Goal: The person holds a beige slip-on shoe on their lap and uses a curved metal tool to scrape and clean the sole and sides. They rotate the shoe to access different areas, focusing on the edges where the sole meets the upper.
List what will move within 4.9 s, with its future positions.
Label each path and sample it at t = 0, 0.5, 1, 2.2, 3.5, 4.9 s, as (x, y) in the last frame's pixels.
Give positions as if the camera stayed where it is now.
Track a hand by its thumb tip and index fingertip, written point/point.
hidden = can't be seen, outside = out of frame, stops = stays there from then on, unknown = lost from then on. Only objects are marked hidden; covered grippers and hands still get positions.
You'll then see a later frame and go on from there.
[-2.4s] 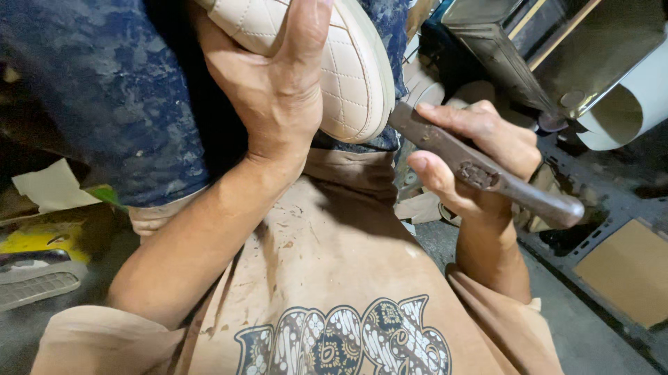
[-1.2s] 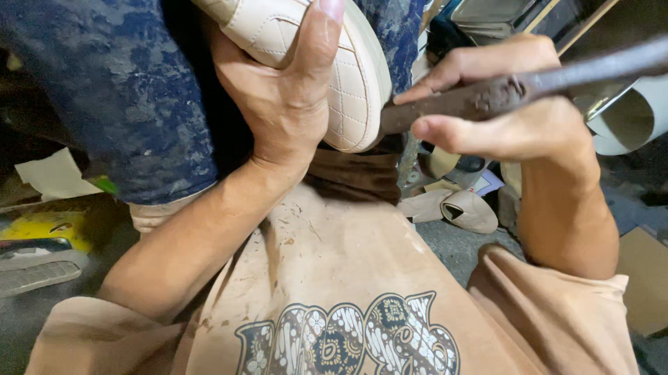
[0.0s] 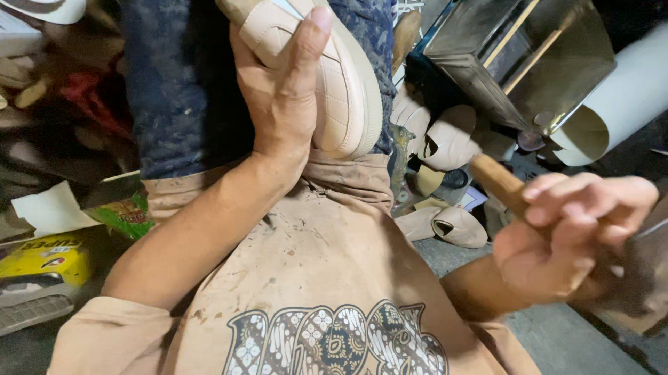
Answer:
beige slip-on shoe: (303, 47) (309, 55) (314, 63) (306, 90) (312, 121) (306, 102)
cobbler's hammer with curved metal head: (595, 245) (455, 197) (447, 188) (462, 123) outside (489, 134)
left hand: (316, 29)/(276, 5) (330, 34)/(270, 3) (333, 39)/(280, 20) (328, 124)/(273, 58) (318, 169)/(273, 96) (300, 156)/(275, 98)
right hand: (579, 235)/(578, 221) (418, 192)/(419, 143) (399, 174)/(399, 144) (448, 127)/(449, 115) (430, 5)/(430, 30) (449, 170)/(423, 175)

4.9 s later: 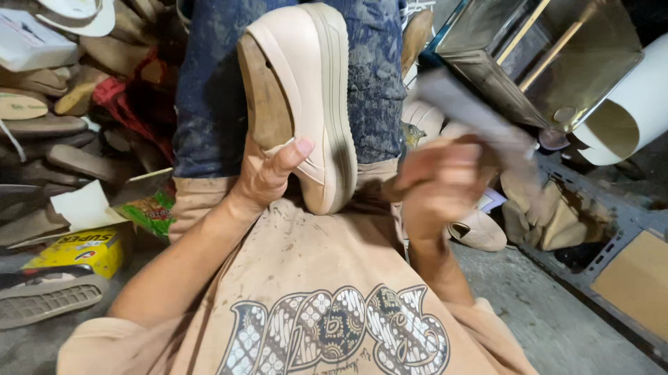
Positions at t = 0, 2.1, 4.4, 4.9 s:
beige slip-on shoe: (308, 109) (242, 89) (332, 137) (328, 133)
cobbler's hammer with curved metal head: (480, 130) (414, 124) (572, 155) (561, 113)
left hand: (304, 160)/(279, 107) (340, 135)/(335, 77) (396, 137)/(361, 98) (379, 137)/(354, 95)
right hand: (442, 167)/(419, 174) (382, 133)/(399, 114) (540, 151)/(578, 145) (537, 154)/(495, 149)

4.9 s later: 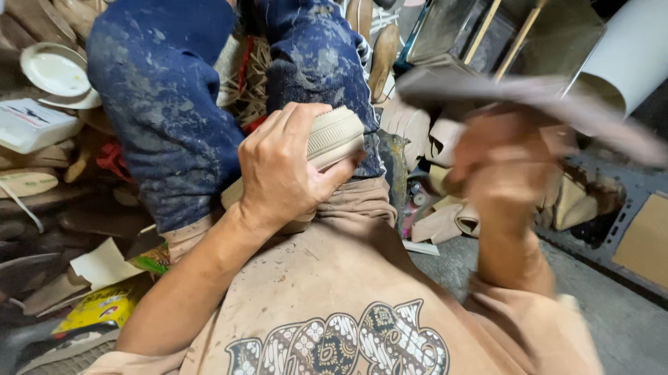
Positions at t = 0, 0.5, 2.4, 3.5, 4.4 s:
beige slip-on shoe: (308, 156) (310, 151) (301, 143) (284, 141) (278, 111)
cobbler's hammer with curved metal head: (522, 104) (491, 93) (446, 98) (497, 105) (380, 67)
left hand: (356, 152)/(326, 117) (362, 150)/(325, 111) (294, 104)/(299, 78) (297, 202)/(244, 129) (292, 161)/(267, 126)
right hand: (506, 146)/(469, 145) (470, 115)/(457, 145) (414, 122)/(414, 150) (461, 151)/(438, 123) (432, 70)/(446, 65)

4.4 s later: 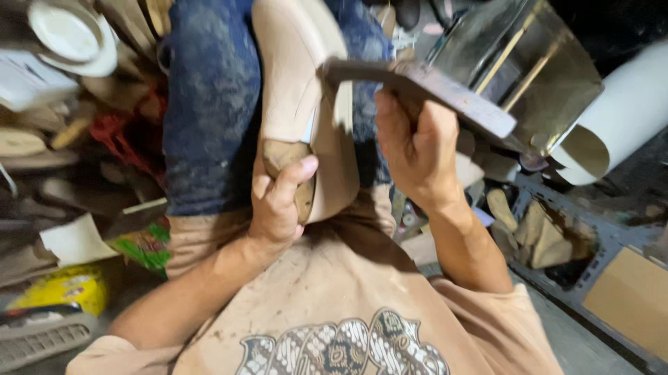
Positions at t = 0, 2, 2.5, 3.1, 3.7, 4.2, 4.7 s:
beige slip-on shoe: (308, 109) (316, 107) (333, 109) (340, 116) (345, 86) (348, 105) (268, 107)
cobbler's hammer with curved metal head: (423, 85) (425, 217) (475, 191) (552, 156) (465, 165) (437, 171) (463, 176)
left hand: (311, 162)/(289, 121) (276, 99)/(280, 89) (326, 246)/(364, 189) (343, 162)/(321, 113) (337, 129)/(311, 64) (372, 145)/(324, 79) (167, 130)/(112, 62)
right hand: (475, 98)/(488, 96) (451, 250)/(411, 222) (444, 197)/(432, 204) (516, 202)/(506, 162) (452, 173)/(444, 162) (417, 179)/(405, 194) (438, 184)/(435, 170)

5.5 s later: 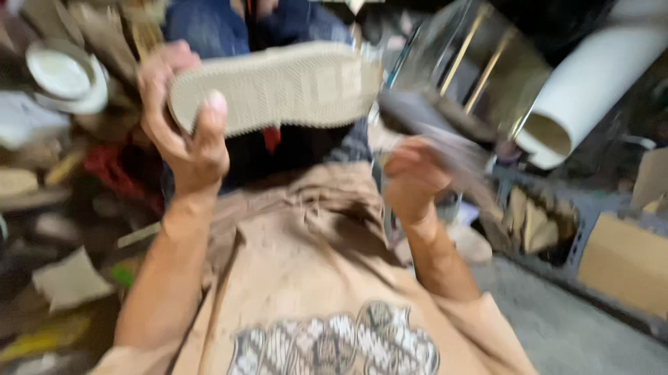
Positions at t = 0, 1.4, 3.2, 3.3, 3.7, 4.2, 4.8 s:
beige slip-on shoe: (273, 89) (267, 109) (258, 124) (254, 118) (272, 172) (288, 121) (286, 79)
cobbler's hammer with curved metal head: (444, 144) (402, 121) (410, 117) (415, 101) (484, 126) (508, 182) (394, 177)
left hand: (218, 106)/(201, 74) (232, 117)/(224, 88) (153, 139)/(212, 92) (153, 136)/(211, 92) (239, 181)/(245, 155) (279, 175)/(276, 112) (270, 93)/(273, 86)
right hand: (443, 164)/(428, 165) (370, 135)/(364, 121) (438, 141)/(436, 151) (386, 121)/(382, 135) (439, 163)/(429, 111) (533, 201)/(524, 144) (360, 177)/(369, 148)

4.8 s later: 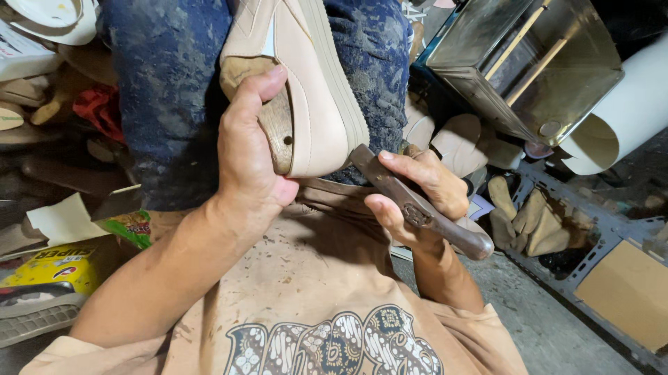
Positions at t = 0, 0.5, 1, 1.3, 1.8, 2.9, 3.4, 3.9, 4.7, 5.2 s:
beige slip-on shoe: (297, 73) (294, 73) (296, 83) (300, 81) (294, 80) (305, 84) (302, 78) (309, 102) (312, 130) (311, 146)
cobbler's hammer with curved metal head: (417, 208) (423, 189) (432, 170) (428, 184) (421, 160) (417, 155) (416, 168) (479, 185) (452, 169) (400, 215)
left hand: (276, 79)/(282, 63) (276, 88)/(278, 76) (279, 95)/(279, 74) (281, 99)/(283, 79) (283, 103)/(284, 86) (302, 112)/(287, 99) (302, 112)/(291, 95) (305, 148)/(291, 113) (292, 187)/(273, 113) (317, 132)/(280, 66)
right hand: (375, 202)/(392, 163) (372, 177)/(377, 156) (378, 181)/(375, 153) (385, 184)/(390, 150) (364, 164)/(365, 144) (356, 167)/(356, 147) (365, 170)/(363, 137) (417, 190)/(414, 148) (392, 183)/(382, 155) (358, 210)/(366, 179)

